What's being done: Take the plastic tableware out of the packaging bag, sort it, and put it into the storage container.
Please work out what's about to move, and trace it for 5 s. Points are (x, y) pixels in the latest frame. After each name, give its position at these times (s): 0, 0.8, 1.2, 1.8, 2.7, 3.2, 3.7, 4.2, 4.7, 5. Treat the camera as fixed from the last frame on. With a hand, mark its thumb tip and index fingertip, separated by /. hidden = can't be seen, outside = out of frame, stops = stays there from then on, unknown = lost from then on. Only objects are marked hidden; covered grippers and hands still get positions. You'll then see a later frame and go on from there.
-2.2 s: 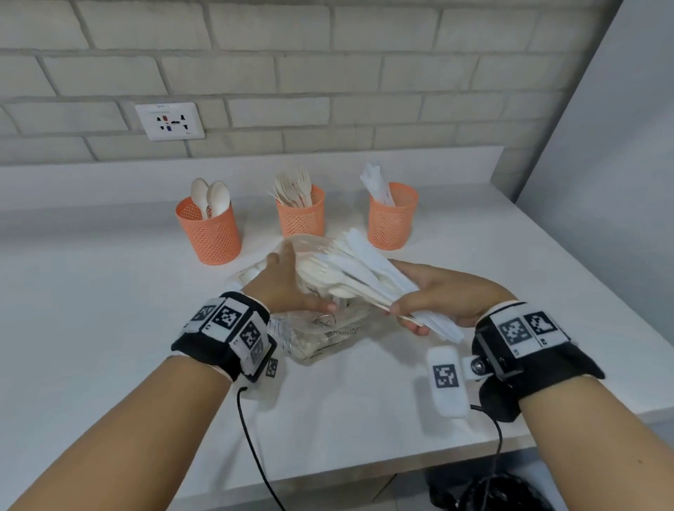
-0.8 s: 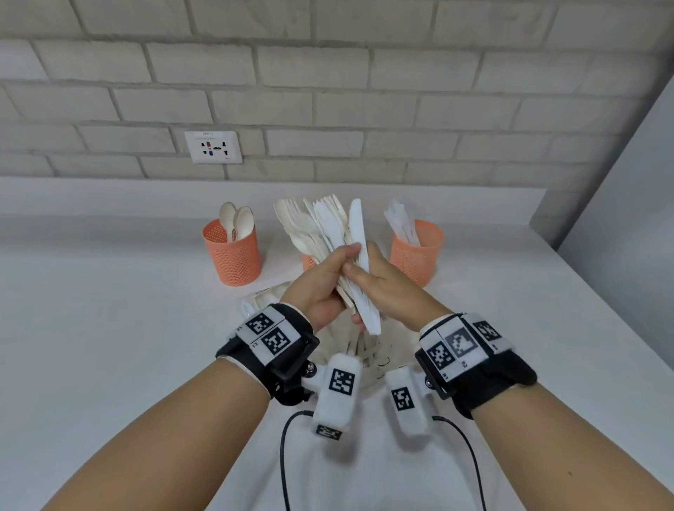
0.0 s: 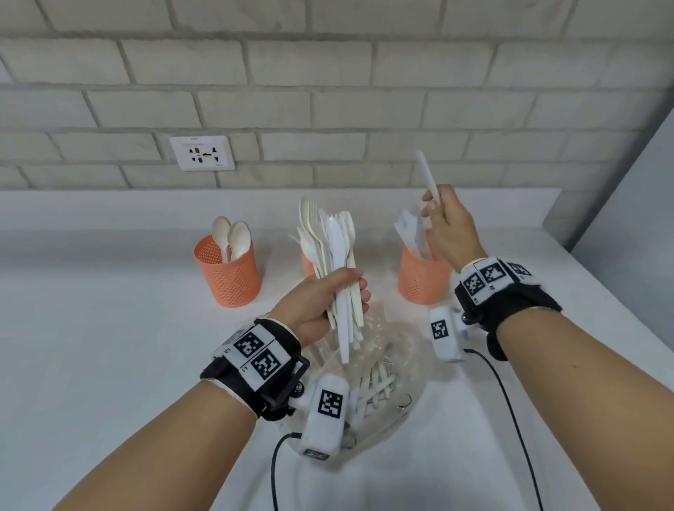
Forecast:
bunch of white plastic cutlery: (335, 269) (325, 257) (328, 262) (331, 260) (329, 259) (336, 261) (339, 249) (359, 253) (344, 267) (321, 262)
pair of white plastic knives: hidden hidden (350, 225) (347, 232) (383, 233) (436, 210) hidden hidden hidden hidden
left hand: (361, 273)/(361, 281) (341, 239)/(355, 244) (348, 258)/(356, 253) (353, 256)/(370, 249) (356, 266)/(356, 260) (364, 269)/(364, 272) (362, 265)/(357, 257) (390, 294)/(364, 273) (368, 285)/(374, 278) (346, 253)/(349, 256)
right hand: (436, 200)/(423, 200) (331, 279)/(343, 275) (357, 248)/(362, 252) (353, 262)/(347, 258) (384, 255)/(371, 249) (432, 231)/(428, 224) (353, 216)/(377, 191) (344, 255)/(340, 244) (327, 254)/(321, 253) (340, 242)/(349, 227)

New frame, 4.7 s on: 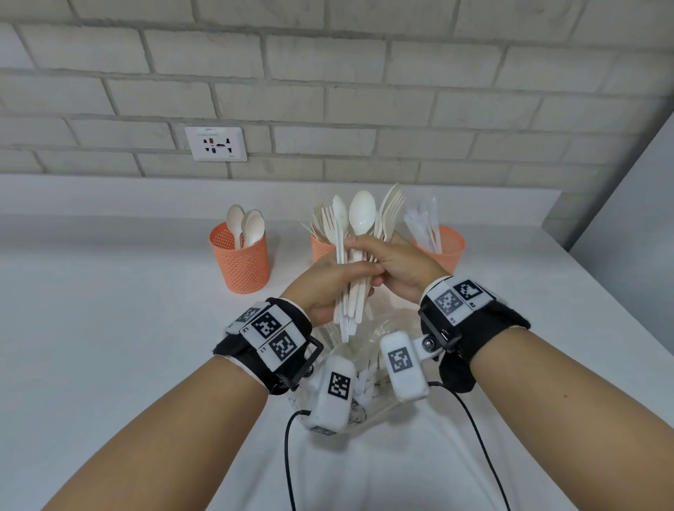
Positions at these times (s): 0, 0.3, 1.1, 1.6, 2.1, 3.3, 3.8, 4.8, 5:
bunch of white plastic cutlery: (358, 253) (336, 248) (326, 232) (327, 230) (334, 238) (327, 245) (331, 241) (323, 248) (316, 254)
pair of white plastic knives: hidden hidden hidden hidden (353, 233) (352, 241) (456, 178) hidden hidden
left hand: (380, 270)/(386, 264) (360, 241)/(362, 243) (332, 223)/(356, 226) (343, 231)/(355, 230) (351, 232)/(361, 232) (355, 237)/(362, 243) (356, 242)/(362, 239) (346, 249)/(351, 241) (336, 247)/(345, 249)
right hand: (342, 240)/(336, 240) (355, 229)/(364, 215) (334, 251)/(340, 243) (341, 241)/(335, 242) (355, 235)/(352, 245) (361, 261)/(349, 259) (447, 194)/(440, 193) (349, 205)/(354, 201) (357, 207)/(356, 205)

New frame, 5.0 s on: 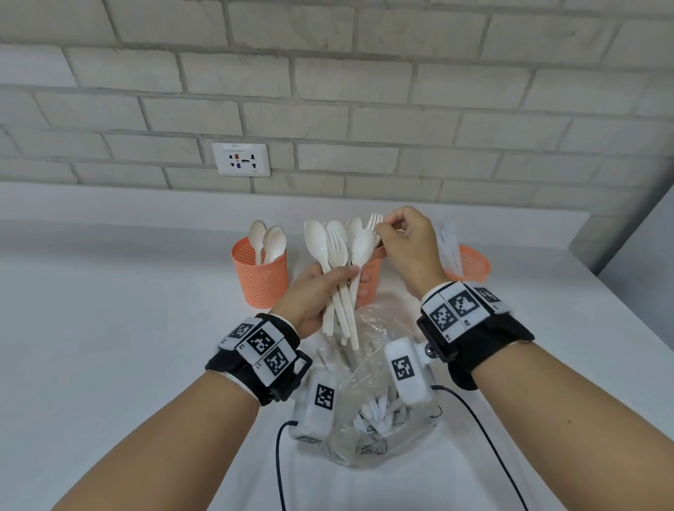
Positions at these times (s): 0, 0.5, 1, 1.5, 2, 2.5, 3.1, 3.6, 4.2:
bunch of white plastic cutlery: (339, 274) (333, 274) (318, 281) (317, 275) (295, 270) (296, 269) (292, 269) (313, 262) (307, 260)
few white plastic forks: (372, 230) (355, 228) (391, 222) (347, 258) (369, 210) (341, 240) (343, 240) hidden hidden
left hand: (359, 268)/(368, 270) (360, 282)/(358, 273) (344, 281)/(341, 283) (351, 285)/(349, 260) (320, 269)/(319, 268) (325, 270)/(324, 271) (324, 270)/(309, 264) (345, 285)/(311, 251) (335, 272)/(322, 255)
right hand: (381, 227)/(380, 226) (361, 218)/(356, 239) (415, 187)/(401, 191) (335, 248)/(334, 257) (373, 198)/(374, 186) (349, 228)/(348, 223) (337, 210)/(339, 204) (310, 250)/(308, 238) (318, 237)/(345, 225)

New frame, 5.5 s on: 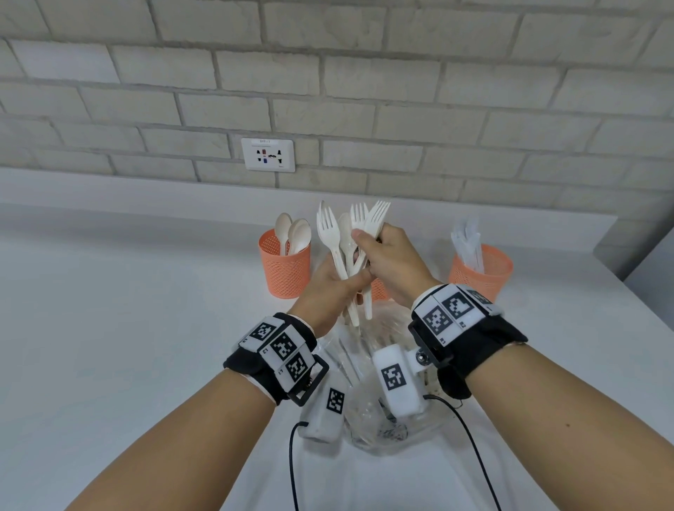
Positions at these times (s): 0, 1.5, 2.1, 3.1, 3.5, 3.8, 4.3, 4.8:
bunch of white plastic cutlery: (341, 258) (320, 254) (312, 256) (311, 240) (316, 206) (309, 211) (304, 214) (290, 245)
few white plastic forks: (368, 234) (421, 199) (365, 237) hidden hidden hidden hidden hidden
left hand: (381, 263)/(372, 242) (334, 249)/(338, 240) (323, 244)/(331, 240) (321, 259)/(315, 250) (300, 238)/(275, 199) (305, 266)/(263, 211) (306, 265)/(269, 219) (306, 267)/(266, 221)
right hand: (355, 229)/(347, 240) (409, 176)/(414, 177) (342, 190)/(340, 199) (302, 199)/(313, 210) (313, 195)/(321, 172) (307, 189)/(328, 160) (296, 193)/(315, 169) (283, 218)/(277, 216)

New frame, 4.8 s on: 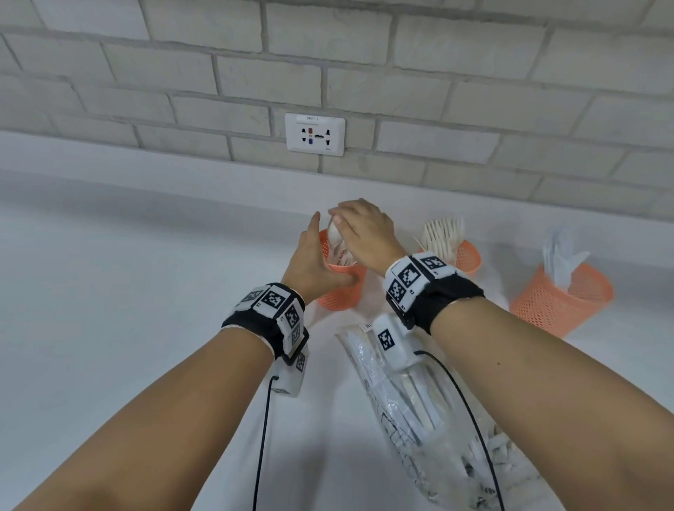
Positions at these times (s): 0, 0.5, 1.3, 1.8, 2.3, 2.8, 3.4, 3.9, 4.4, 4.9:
clear plastic packaging bag: (432, 421) (432, 421) (459, 411) (461, 411) (455, 416) (457, 415) (458, 405) (491, 433) stops
bunch of white plastic cutlery: (341, 244) (355, 242) stops
bunch of white plastic cutlery: hidden hidden hidden (476, 385) (499, 419) (495, 401) (588, 343) (497, 343) (473, 320) (456, 308)
left hand: (361, 273)/(314, 214) (428, 312)/(433, 300) (458, 360)/(472, 340) (452, 351)/(459, 319) (441, 364)/(446, 390) (423, 341)/(433, 322) (470, 433)/(462, 391) (537, 324)/(540, 332) (489, 286)/(505, 300) (475, 282)/(484, 293)
right hand: (339, 215)/(329, 211) (438, 313)/(443, 317) (444, 405)/(451, 403) (485, 405)/(475, 389) (533, 469)/(519, 437) (514, 436)/(508, 404) (553, 346)/(552, 331) (480, 345)/(457, 336) (499, 318)/(484, 328) (525, 306)/(510, 286)

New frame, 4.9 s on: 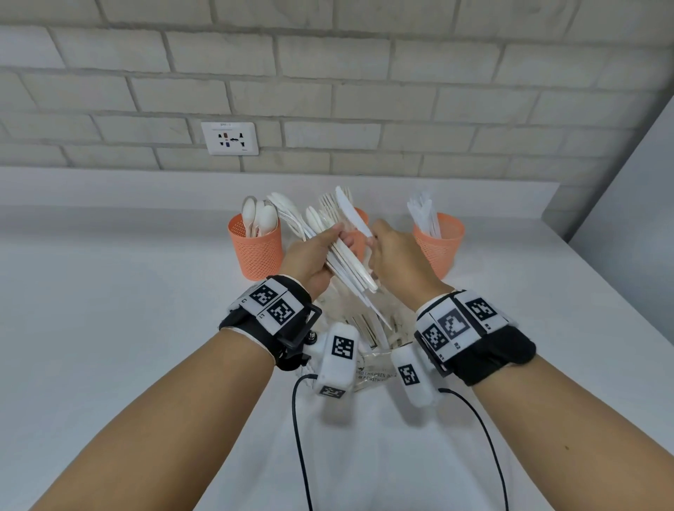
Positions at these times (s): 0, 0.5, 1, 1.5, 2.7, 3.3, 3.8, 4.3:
bunch of white plastic cutlery: (331, 250) (332, 241) (330, 234) (342, 233) (354, 242) (359, 238) (355, 233) (350, 229)
few white plastic knives: (355, 214) (352, 221) (351, 230) (377, 222) (391, 232) (479, 153) (429, 211) hidden
left hand: (342, 228)/(347, 235) (336, 219)/(355, 223) (342, 217)/(358, 227) (344, 206)/(366, 218) (369, 223)/(379, 221) (374, 218)/(380, 225) (375, 224)/(379, 218) (361, 214)/(370, 216)
right hand: (371, 237)/(366, 227) (350, 245)/(342, 225) (340, 253)/(346, 256) (363, 242)/(352, 242) (368, 247)/(374, 232) (468, 167)/(464, 165) (430, 172)/(444, 161) (362, 262)/(363, 245)

